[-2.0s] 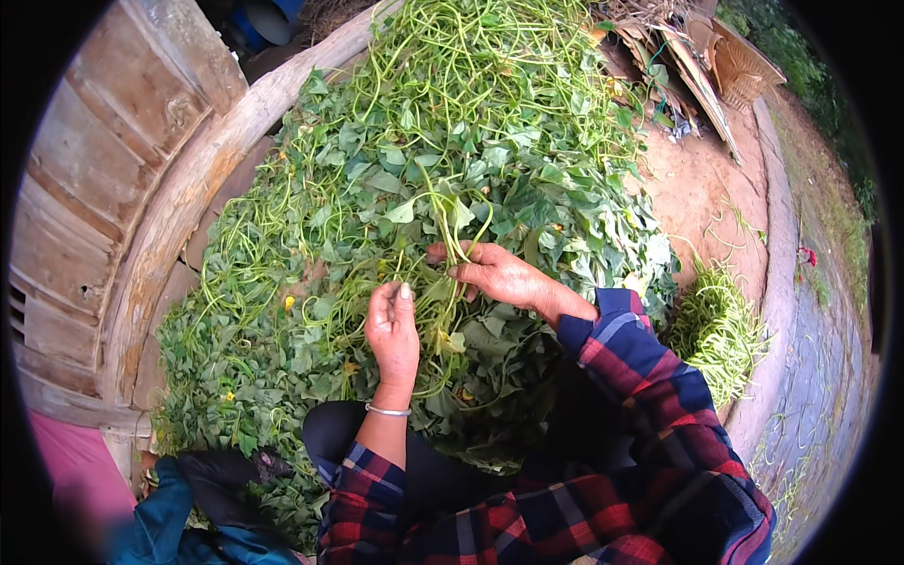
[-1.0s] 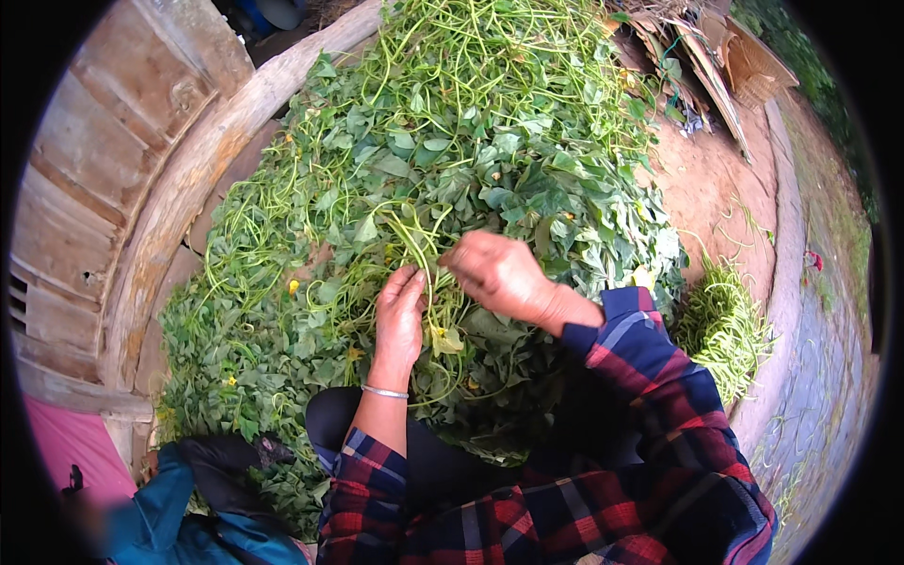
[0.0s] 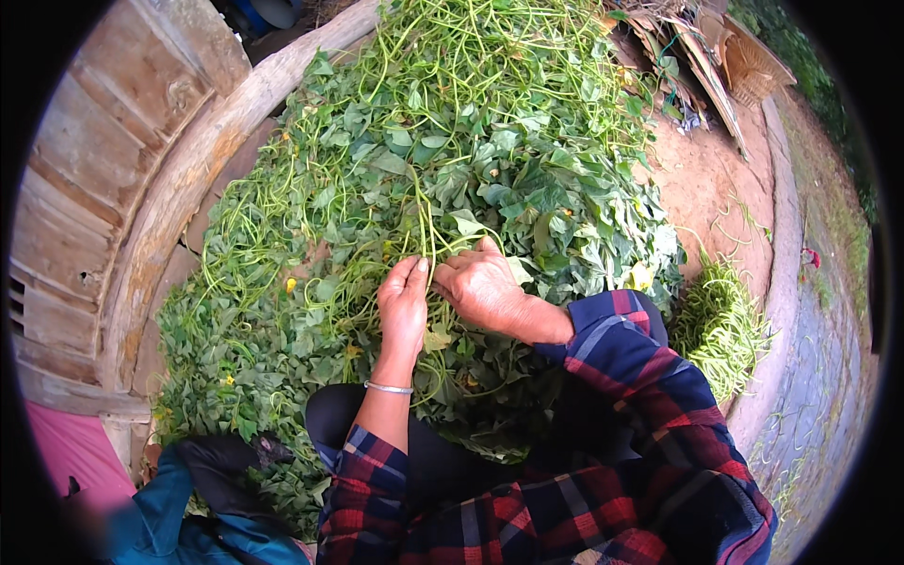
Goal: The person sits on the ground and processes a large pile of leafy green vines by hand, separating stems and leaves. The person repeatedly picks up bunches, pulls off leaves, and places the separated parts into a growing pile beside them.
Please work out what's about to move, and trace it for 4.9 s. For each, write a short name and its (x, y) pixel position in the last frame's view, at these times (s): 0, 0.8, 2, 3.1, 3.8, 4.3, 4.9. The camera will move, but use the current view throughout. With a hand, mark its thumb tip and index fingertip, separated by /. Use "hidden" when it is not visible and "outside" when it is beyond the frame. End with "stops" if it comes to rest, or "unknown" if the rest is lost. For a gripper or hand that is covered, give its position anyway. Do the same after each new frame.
long green vine with yellowish leaves: (427, 264) (397, 266) (324, 307) (427, 280) (428, 296) (371, 291) (434, 286)
single green leaf stalk: (477, 233) (531, 183) hidden hidden hidden hidden hidden
bunch of green leaf stalks: hidden hidden hidden hidden hidden (508, 230) (483, 248)
left hand: (422, 263)/(426, 258) (386, 265)/(388, 262) (322, 313)/(260, 323) (424, 285)/(421, 280) (424, 285)/(428, 280) (372, 277)/(376, 270) (433, 297)/(438, 289)
right hand: (446, 289)/(451, 285) (527, 178)/(531, 187) (494, 168)/(531, 91) (440, 280)/(434, 278) (450, 262)/(456, 255) (512, 205)/(519, 197) (451, 223)/(451, 226)

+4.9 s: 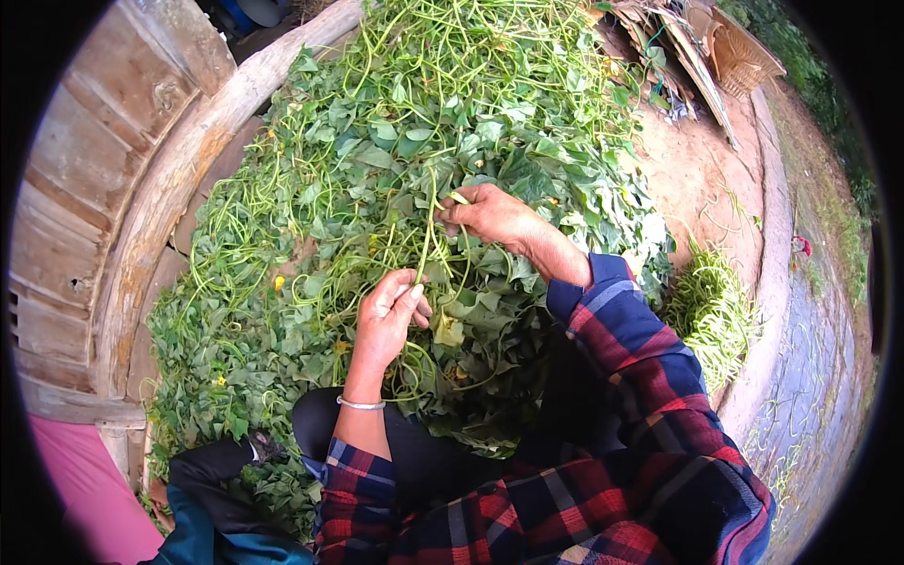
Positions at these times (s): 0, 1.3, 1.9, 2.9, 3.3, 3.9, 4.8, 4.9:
long green vine with yellowish leaves: (420, 277) (404, 276) (363, 286) (410, 261) (407, 274) (390, 269) stops
bunch of green leaf stalks: (469, 237) (461, 260) (457, 302) (466, 296) (476, 271) (441, 305) (465, 296) (461, 305)
left hand: (419, 287)/(424, 280) (405, 279)/(412, 271) (348, 265)/(356, 256) (409, 277)/(417, 275) (400, 282)/(413, 278) (385, 262)/(387, 257) stops
right hand: (436, 213)/(436, 217) (432, 228)/(453, 228) (422, 269)/(420, 273) (413, 255)/(418, 259) (440, 230)/(452, 222) (403, 282)/(406, 282) (420, 259)/(427, 266) (405, 282)/(414, 287)

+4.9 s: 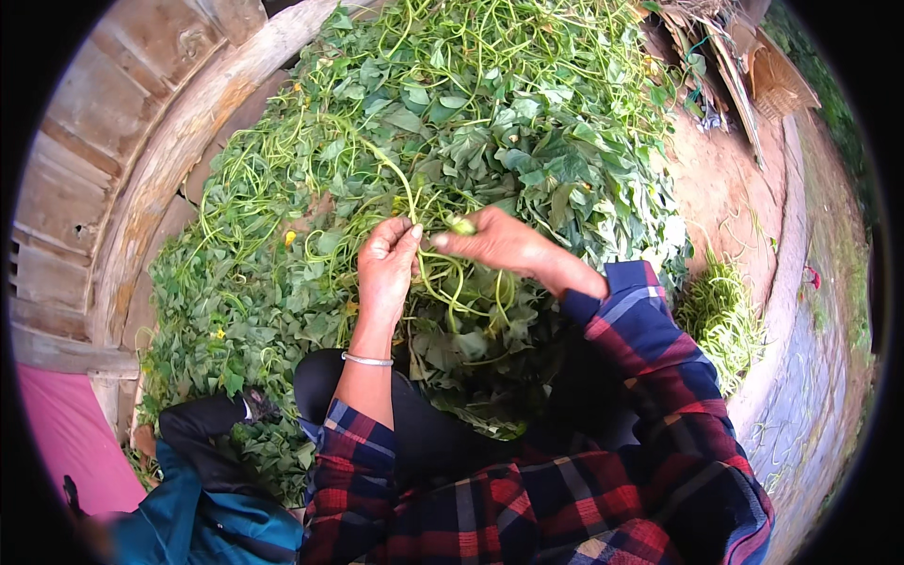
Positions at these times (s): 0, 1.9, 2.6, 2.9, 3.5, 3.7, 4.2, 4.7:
bunch of green leaf stalks: (490, 277) (549, 260) (585, 222) (557, 227) (495, 262) (493, 263) (510, 248) (526, 244)
green vine with broad leaves: hidden hidden hidden hidden (380, 258) (387, 258) (386, 213) (485, 231)
left hand: (417, 227)/(417, 224) (245, 176)/(245, 183) (362, 230)/(365, 228) (387, 234)/(390, 221) (375, 246)/(376, 250) (367, 236)/(368, 237) (347, 199)/(349, 195) (444, 210)/(436, 182)
right hand: (435, 245)/(443, 252) (511, 213)/(508, 209) (552, 169)/(551, 164) (525, 185)/(527, 181) (486, 251)/(464, 222) (487, 250)/(466, 224) (466, 218)/(463, 207) (479, 204)/(477, 219)

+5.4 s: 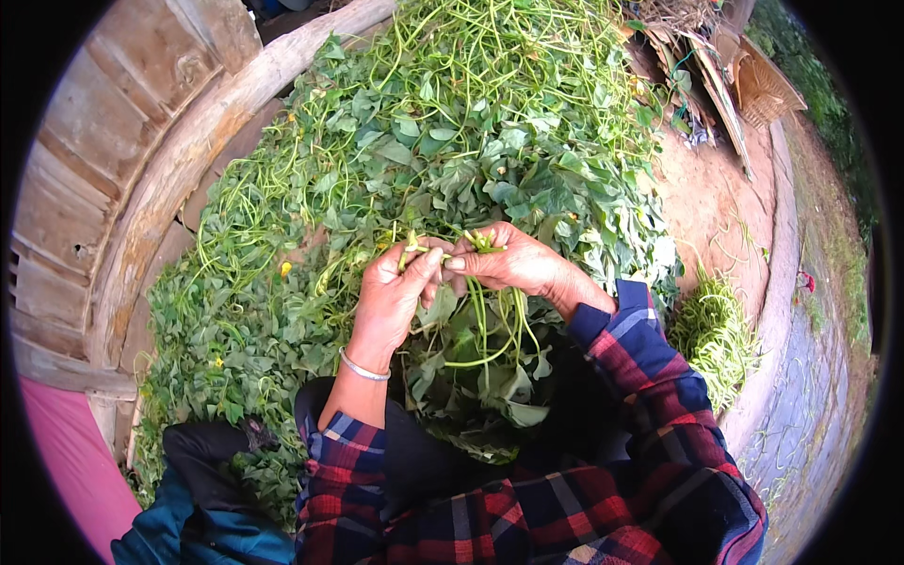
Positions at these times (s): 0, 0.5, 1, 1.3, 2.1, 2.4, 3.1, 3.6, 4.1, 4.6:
bunch of green leaf stalks: (501, 294) (502, 293) (498, 294) (542, 238) (478, 299) (489, 288) (478, 300) (487, 301) (552, 247) (490, 298)
green vine with broad leaves: (469, 282) (460, 268) (460, 276) (440, 285) (420, 276) (419, 281) (424, 265) (429, 266) (400, 265) (421, 275)
left hand: (434, 252)/(442, 246) (405, 243)/(385, 234) (460, 271)/(456, 271) (436, 267)/(440, 273) (415, 252)/(420, 252) (424, 265)/(431, 269) (406, 246)/(413, 237) (434, 272)/(436, 257) (396, 247)/(397, 228) (418, 254)/(422, 235)
right hand: (453, 264)/(450, 273) (454, 252)/(450, 246) (456, 254)/(454, 248) (517, 180)/(510, 179) (437, 258)/(438, 270) (443, 243)/(445, 238) (430, 260)/(427, 255) (429, 256)/(428, 261) (517, 198)/(517, 192) (439, 266)/(428, 266)

